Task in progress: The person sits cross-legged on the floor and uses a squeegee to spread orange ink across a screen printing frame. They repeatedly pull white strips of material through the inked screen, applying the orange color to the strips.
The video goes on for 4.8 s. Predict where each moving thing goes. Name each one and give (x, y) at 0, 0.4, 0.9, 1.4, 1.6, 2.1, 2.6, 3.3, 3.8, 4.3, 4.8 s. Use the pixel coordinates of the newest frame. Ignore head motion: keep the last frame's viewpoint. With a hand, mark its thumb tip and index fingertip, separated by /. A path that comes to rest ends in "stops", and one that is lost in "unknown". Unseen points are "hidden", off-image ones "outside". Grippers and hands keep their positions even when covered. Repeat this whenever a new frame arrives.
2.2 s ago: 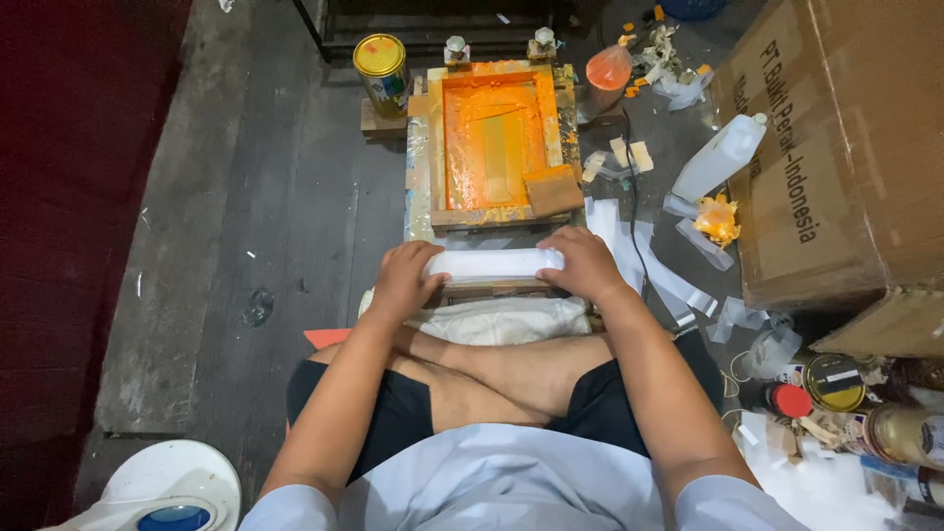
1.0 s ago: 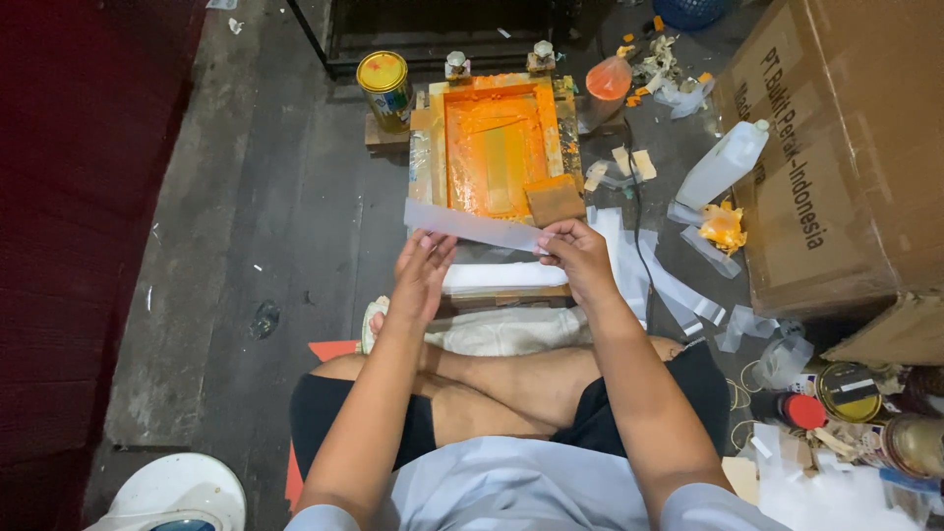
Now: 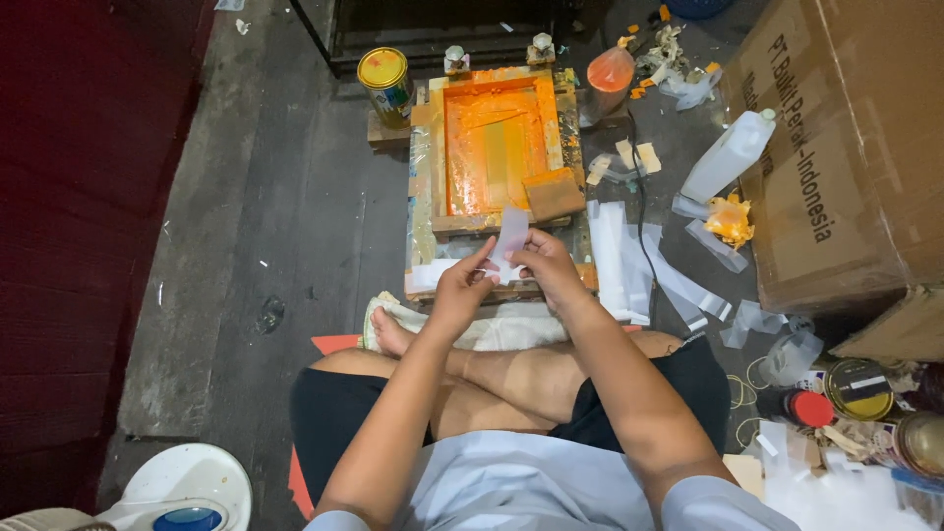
translucent white strip: (510, 242) (519, 228) (518, 241) (512, 234) (509, 229) (503, 225) (513, 227) (528, 219) (527, 224) (512, 233) (498, 240)
left hand: (495, 280)/(488, 238) (485, 292)/(485, 260) (473, 293)/(477, 271) (465, 280)/(463, 266) (458, 274)/(456, 264) (457, 274)/(457, 258) (456, 265)/(451, 248) (479, 270)/(473, 263) (474, 276)/(469, 271) (459, 282)/(455, 278) (446, 280)/(441, 275)
right hand: (507, 255)/(510, 247) (529, 226)/(532, 224) (561, 203)/(564, 203) (561, 203)/(565, 197) (561, 203)/(564, 197) (578, 193)/(568, 196) (562, 206)/(574, 177) (483, 249)/(490, 244) (490, 243)/(493, 241) (519, 217)/(524, 220) (546, 205)/(548, 200)

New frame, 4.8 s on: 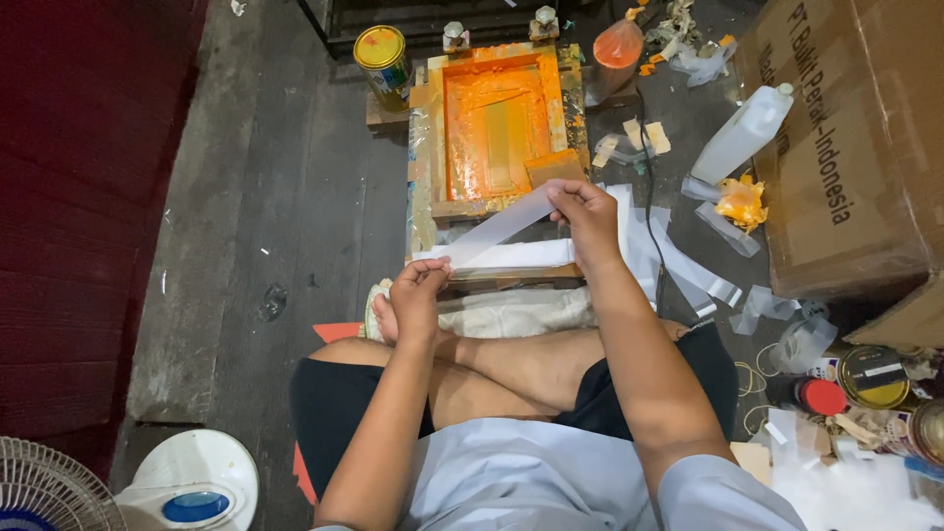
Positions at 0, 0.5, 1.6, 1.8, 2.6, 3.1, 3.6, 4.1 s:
translucent white strip: (500, 227) (497, 226) (491, 238) (483, 238) (472, 235) (470, 239) (473, 198) (480, 139)
wooden screen printing frame with orange ink: (497, 133) (497, 133) (497, 133) (497, 133) (493, 129) (486, 110) (479, 69) (475, 55)
ink-stained wooden squeegee: (555, 168) (555, 168) (555, 168) (545, 181) (548, 172) (551, 133) (540, 62) (534, 39)
left hand: (447, 269)/(442, 265) (442, 268)/(439, 258) (455, 281)/(454, 270) (452, 281)/(451, 270) (444, 280)/(443, 269) (443, 285)/(441, 274) (459, 234)/(452, 225) (485, 186)/(479, 171)
right hand: (550, 191)/(551, 186) (548, 189)/(551, 184) (562, 189)/(561, 164) (548, 206)/(547, 163) (547, 206)/(545, 176) (541, 172)/(545, 150) (545, 102)/(548, 59) (551, 80)/(544, 34)

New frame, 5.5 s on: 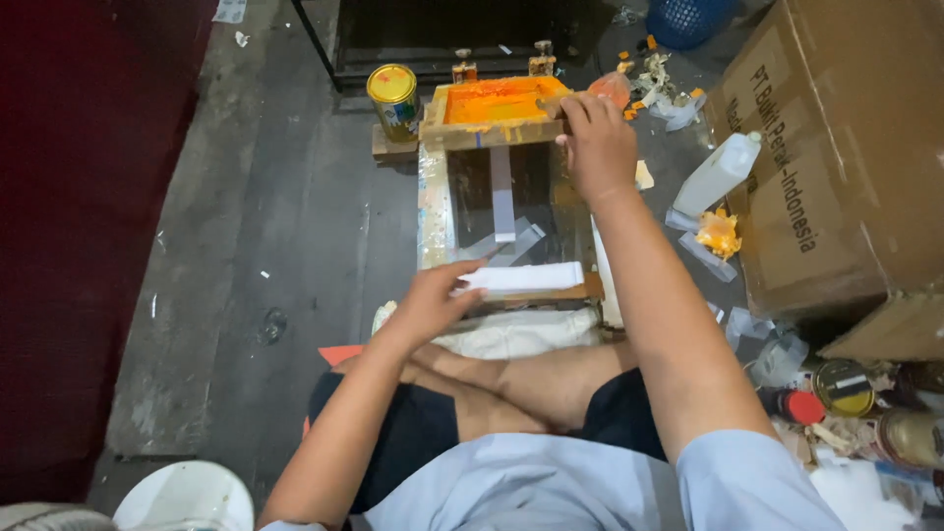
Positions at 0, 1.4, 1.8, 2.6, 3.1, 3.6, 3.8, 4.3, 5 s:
wooden screen printing frame with orange ink: (499, 109) (504, 126) (502, 158) stops
ink-stained wooden squeegee: (556, 106) (561, 148) (552, 191) (534, 178) (498, 150) (496, 182) (501, 212) (495, 147) (494, 167)
left hand: (482, 292)/(483, 263) (427, 172)/(434, 163) (423, 213)/(416, 200) (448, 219)/(436, 204) (443, 215)/(439, 204) (443, 214)/(438, 205) (444, 217)/(438, 206) (444, 216)/(439, 206) (447, 223)/(438, 206)
right hand: (568, 140)/(563, 103) (561, 185)/(559, 150) (551, 228)/(545, 200) (542, 185)/(532, 177) (505, 159)/(494, 142) (508, 196)/(495, 182) (506, 226)/(505, 217) (501, 157)/(493, 152) (505, 185)/(491, 161)

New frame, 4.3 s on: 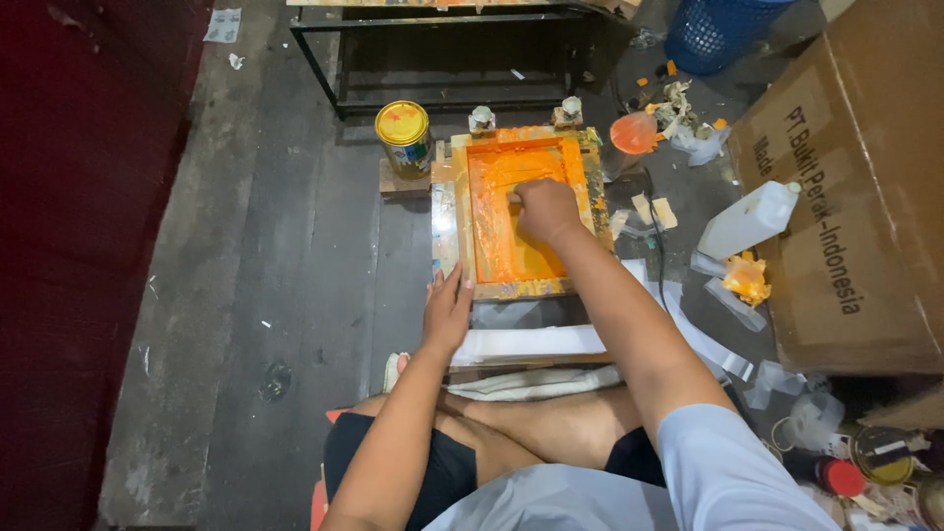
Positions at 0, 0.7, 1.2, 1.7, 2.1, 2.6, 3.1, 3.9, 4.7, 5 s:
ink-stained wooden squeegee: (519, 201) (518, 220) (519, 256) (519, 205) (521, 221) (518, 239) (514, 195) (524, 256) (511, 204) (518, 255)
right hand: (526, 211)/(517, 204) (530, 241)/(514, 213) (530, 266)/(517, 260) (526, 220)/(511, 194) (528, 247)/(514, 213) (528, 246)/(516, 240) (516, 212)/(512, 203) (532, 264)/(527, 260) (519, 218)/(513, 202) (526, 269)/(519, 253)

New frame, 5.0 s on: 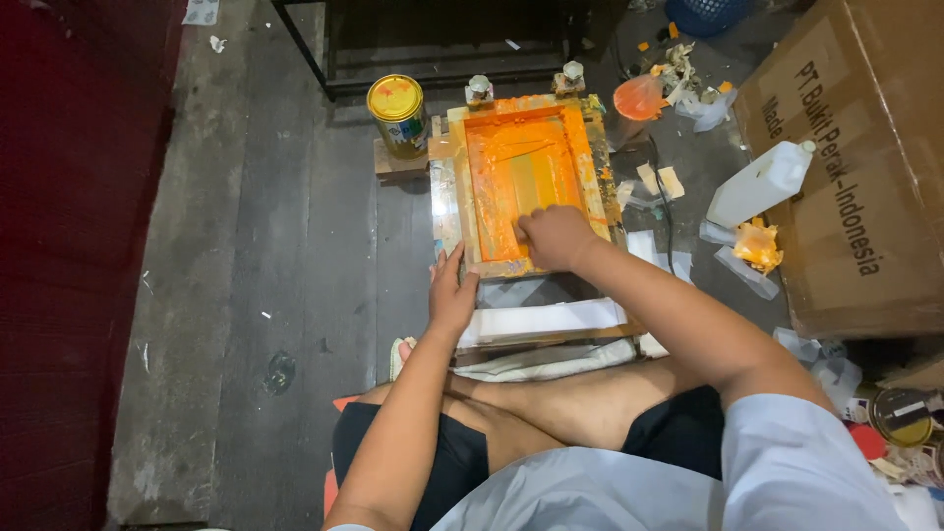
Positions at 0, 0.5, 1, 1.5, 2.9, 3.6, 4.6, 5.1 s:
ink-stained wooden squeegee: (524, 232) (515, 180) (517, 195) (527, 236) (523, 202) (523, 217) (526, 259) (525, 259)
right hand: (532, 245)/(524, 229) (524, 191)/(523, 187) (525, 208)/(506, 180) (543, 245)/(527, 238) (531, 209)/(525, 209) (535, 239)/(517, 211) (534, 270)/(521, 255) (537, 271)/(525, 263)

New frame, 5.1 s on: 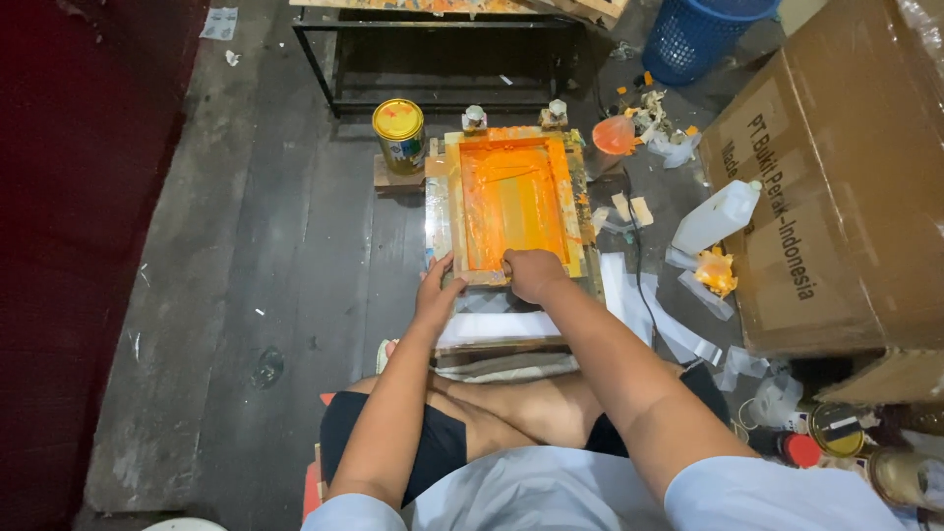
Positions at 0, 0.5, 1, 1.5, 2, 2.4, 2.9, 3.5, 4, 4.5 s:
wooden screen printing frame with orange ink: (513, 205) (513, 205) (513, 205) (513, 205) (513, 205) (513, 205) (511, 203) (515, 183) (514, 177) (512, 176)
ink-stained wooden squeegee: (509, 267) (509, 264) (500, 202) (509, 264) (575, 245) (582, 241) (581, 238) (590, 208) (594, 198) (593, 196)
left hand: (466, 277)/(451, 254) (466, 275)/(450, 250) (468, 275)/(450, 249) (470, 278)/(450, 250) (472, 293)/(446, 249) (464, 293)/(447, 258) (463, 291)/(447, 257) (464, 272)/(454, 265) (526, 294)/(519, 270) (513, 293)/(512, 271)
right hand: (519, 279)/(509, 271) (509, 272)/(509, 268) (495, 218)/(497, 208) (515, 277)/(507, 264) (575, 266)/(560, 237) (556, 284)/(556, 242) (554, 276)/(551, 245) (562, 249)/(576, 224) (562, 237)/(584, 205) (561, 236)/(583, 205)

